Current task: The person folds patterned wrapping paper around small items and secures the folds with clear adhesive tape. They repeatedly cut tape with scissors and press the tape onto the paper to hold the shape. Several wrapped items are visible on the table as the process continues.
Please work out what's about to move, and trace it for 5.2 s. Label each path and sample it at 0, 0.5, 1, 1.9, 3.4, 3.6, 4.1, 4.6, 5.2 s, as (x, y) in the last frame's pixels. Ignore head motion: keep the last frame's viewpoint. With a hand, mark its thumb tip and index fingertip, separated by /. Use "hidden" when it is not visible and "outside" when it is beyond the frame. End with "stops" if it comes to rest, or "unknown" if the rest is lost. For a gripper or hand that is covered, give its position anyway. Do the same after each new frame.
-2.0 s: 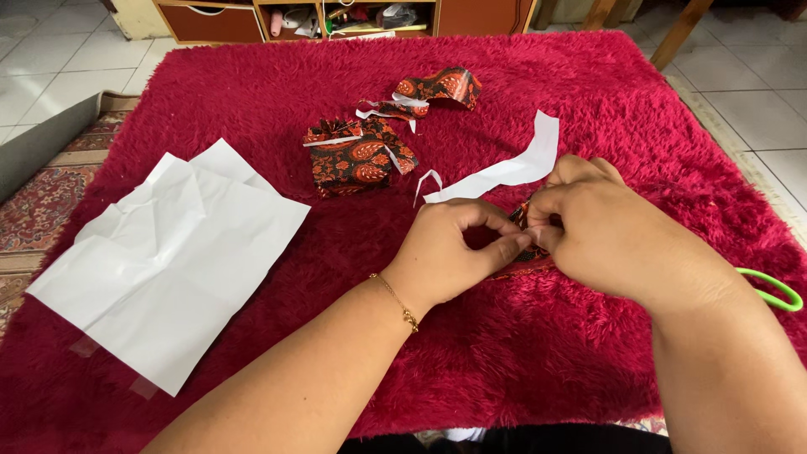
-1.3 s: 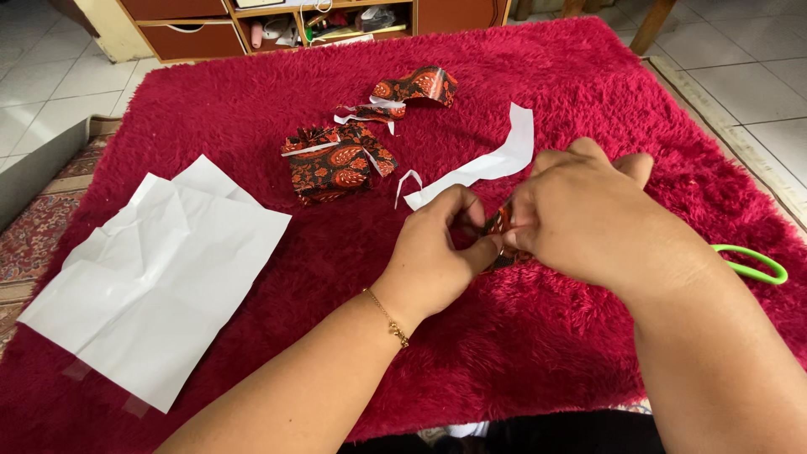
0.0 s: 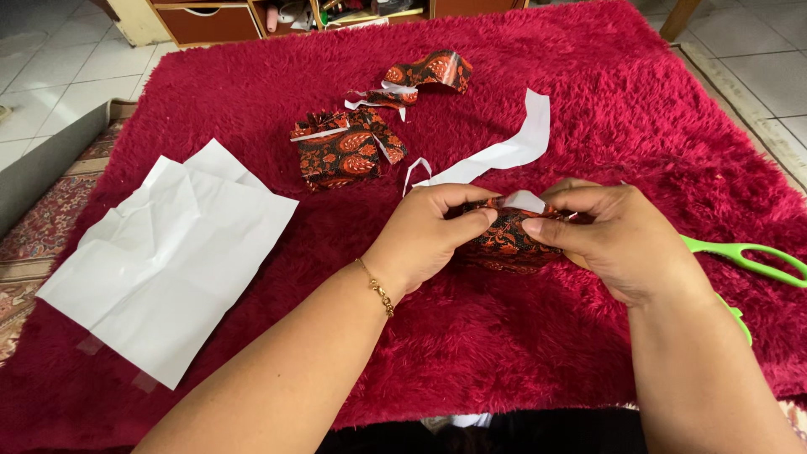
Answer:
small box wrapped in patterned paper: (511, 235) (507, 244) (508, 247) (508, 243) (498, 221) (508, 224) (536, 224) (536, 253) (593, 261)
roll of clear adhesive tape: hidden hidden (602, 234) (602, 234) (602, 234) (609, 235) (640, 241) (634, 271) (646, 297)
left hand: (493, 218)/(507, 209) (486, 229)/(510, 215) (484, 228)/(507, 214) (482, 269)/(514, 251) (477, 226)/(489, 214) (486, 236)/(498, 223) (501, 251)/(509, 248) (486, 233)/(512, 206) (517, 224)/(553, 197)
right hand: (531, 230)/(525, 219) (533, 241)/(525, 215) (529, 271)/(530, 211) (530, 264)/(527, 226) (617, 281)/(612, 244) (595, 277)/(601, 256) (620, 288)/(648, 261) (613, 306)/(625, 284) (615, 327)/(622, 301)

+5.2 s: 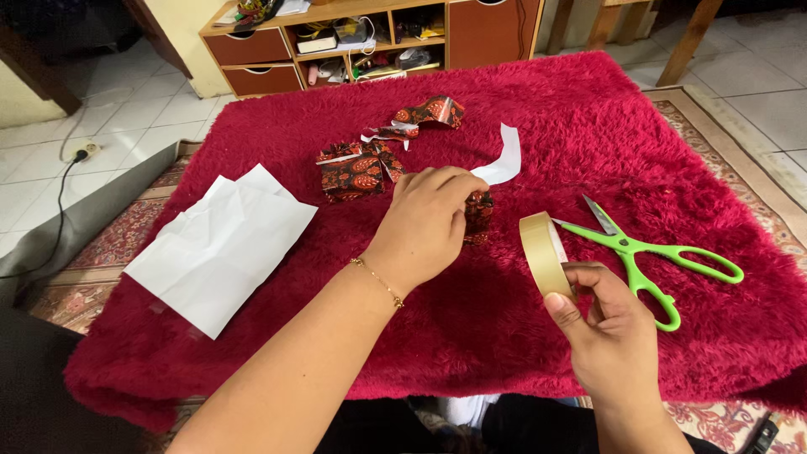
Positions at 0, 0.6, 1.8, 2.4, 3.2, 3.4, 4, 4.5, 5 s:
small box wrapped in patterned paper: (474, 214) (455, 212) stops
roll of clear adhesive tape: (546, 259) (562, 277) (556, 294) (548, 289) (548, 295) (546, 294) (537, 289) (523, 289) (558, 237)
green-handled scissors: (630, 247) (630, 247) (632, 251) (677, 270) (621, 249) (618, 247) (679, 235) (620, 230) (637, 239)
left hand: (459, 210)/(481, 189) (525, 256)/(527, 253) (535, 288)/(528, 256) (525, 284)/(533, 247) (533, 287)/(543, 253) (533, 287)/(543, 255) (521, 282)/(543, 226) (513, 286)/(525, 211) (441, 235)/(462, 211)
right hand: (548, 298)/(553, 276) (541, 315)/(556, 295) (669, 311)/(692, 261) (721, 313)/(715, 260) (695, 274)/(662, 234) (691, 270)/(660, 234) (731, 263)/(698, 216) (625, 267)/(620, 240) (559, 275)/(560, 259)

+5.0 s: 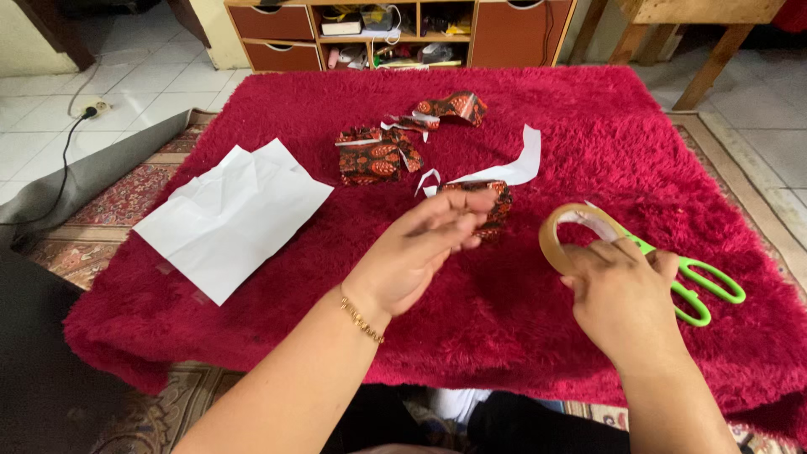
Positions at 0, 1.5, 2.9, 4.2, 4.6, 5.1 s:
small box wrapped in patterned paper: (482, 208) (474, 210) (482, 220) (465, 219) (467, 221) (472, 216)
roll of clear adhesive tape: (581, 241) (505, 224) stops
left hand: (468, 225)/(490, 204) (471, 233)/(476, 157) (477, 237)/(472, 214) (466, 238)/(465, 215) (464, 234)/(468, 213) (468, 236)/(471, 206)
right hand: (571, 280)/(574, 265) (539, 187)/(531, 182) (501, 212)/(508, 213) (492, 214)/(482, 204) (488, 215)/(481, 206) (502, 220)/(509, 193)

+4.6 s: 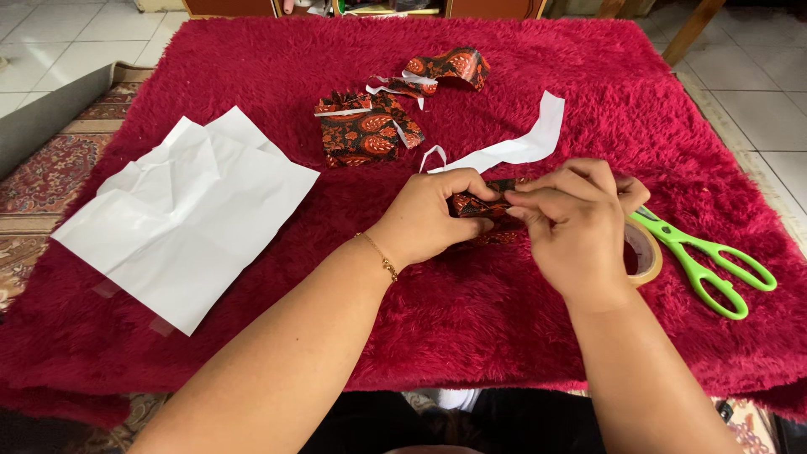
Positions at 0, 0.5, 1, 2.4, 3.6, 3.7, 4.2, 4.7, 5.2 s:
small box wrapped in patterned paper: (492, 211) (495, 204) (499, 202) (492, 193) stops
roll of clear adhesive tape: (633, 253) (633, 253) (639, 256) (752, 361) (741, 378) (738, 379) (715, 376) (692, 365) (680, 361)
green-handled scissors: (672, 237) (672, 237) (672, 237) (672, 237) (725, 283) (705, 284) (673, 276) (667, 271) (664, 269)
left hand: (487, 227)/(492, 201) (492, 229)/(497, 194) (497, 214)/(502, 165) (633, 293)/(611, 290) (609, 308)/(612, 275) (611, 311)/(612, 275) (614, 318)/(610, 281) (607, 318)/(602, 281) (606, 317)/(604, 278)
right hand: (516, 204)/(511, 195) (534, 210)/(545, 179) (606, 282)/(616, 269) (591, 355)/(598, 344) (778, 326)/(760, 269) (780, 329)/(760, 281) (751, 321)/(733, 278) (746, 304)/(724, 271) (746, 300)/(725, 266)

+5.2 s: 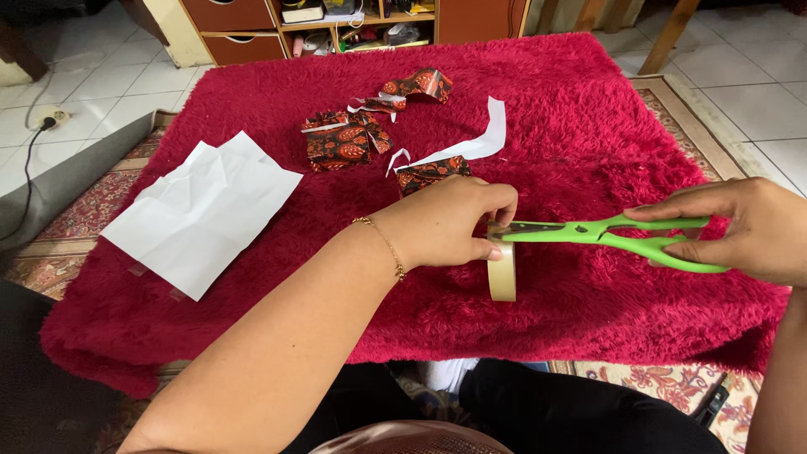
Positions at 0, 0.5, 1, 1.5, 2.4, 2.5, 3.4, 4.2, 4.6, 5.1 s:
roll of clear adhesive tape: (502, 264) (502, 264) (501, 256) (501, 233) (549, 209) stops
green-handled scissors: (591, 232) (598, 230) (628, 214) (612, 207) stops
left hand: (499, 259)/(493, 227) (502, 260)/(499, 224) (496, 253)/(500, 188) (467, 232)/(453, 164) (302, 209)/(397, 187) (303, 213)/(397, 190) (412, 209)/(411, 178) (415, 210)/(401, 186) (409, 206)/(421, 173) (411, 200)/(418, 169)
right hand: (657, 250)/(639, 223) (670, 238)/(651, 220) (668, 245)/(672, 228) (496, 278)/(515, 257) (435, 206)/(426, 198) (432, 205)/(426, 199) (446, 174)/(445, 171) (436, 191)/(444, 186) (439, 190)/(452, 186) (453, 182)/(460, 168)

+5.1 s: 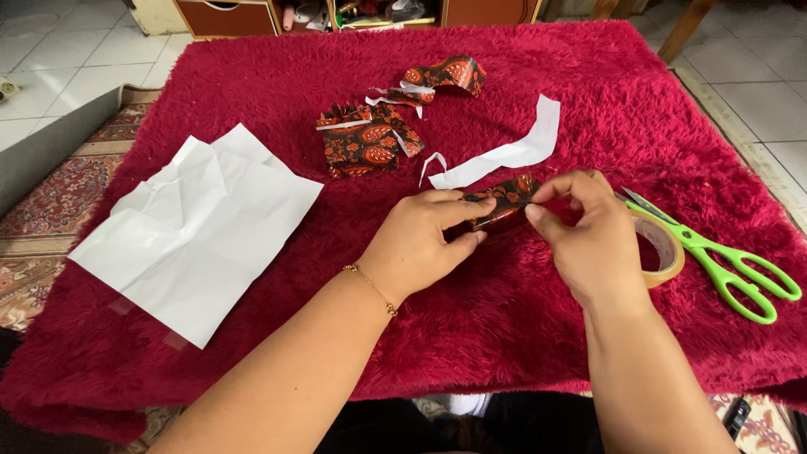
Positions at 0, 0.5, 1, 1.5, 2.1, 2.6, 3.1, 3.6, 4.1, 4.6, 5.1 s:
small box wrapped in patterned paper: (499, 206) (485, 215) (492, 211) (488, 212) (497, 210) (489, 203) (491, 187) (499, 195) (492, 205) (488, 210) (482, 205)
left hand: (482, 237)/(494, 201) (480, 237)/(487, 205) (475, 233)/(491, 208) (469, 230)/(491, 195) (468, 232)/(481, 183) (474, 229)/(477, 176) (472, 227)/(458, 175) (477, 228)/(455, 161) (472, 223)/(475, 182) (458, 213)/(445, 191) (459, 191)/(452, 189)
right hand: (526, 213)/(539, 198) (502, 214)/(498, 214) (520, 216)/(522, 189) (512, 221)/(510, 194) (509, 226)/(531, 164) (503, 226)/(538, 161) (509, 224)/(540, 170) (511, 221)/(544, 170) (503, 226)/(513, 186) (527, 205)/(538, 188) (519, 206)/(518, 199)

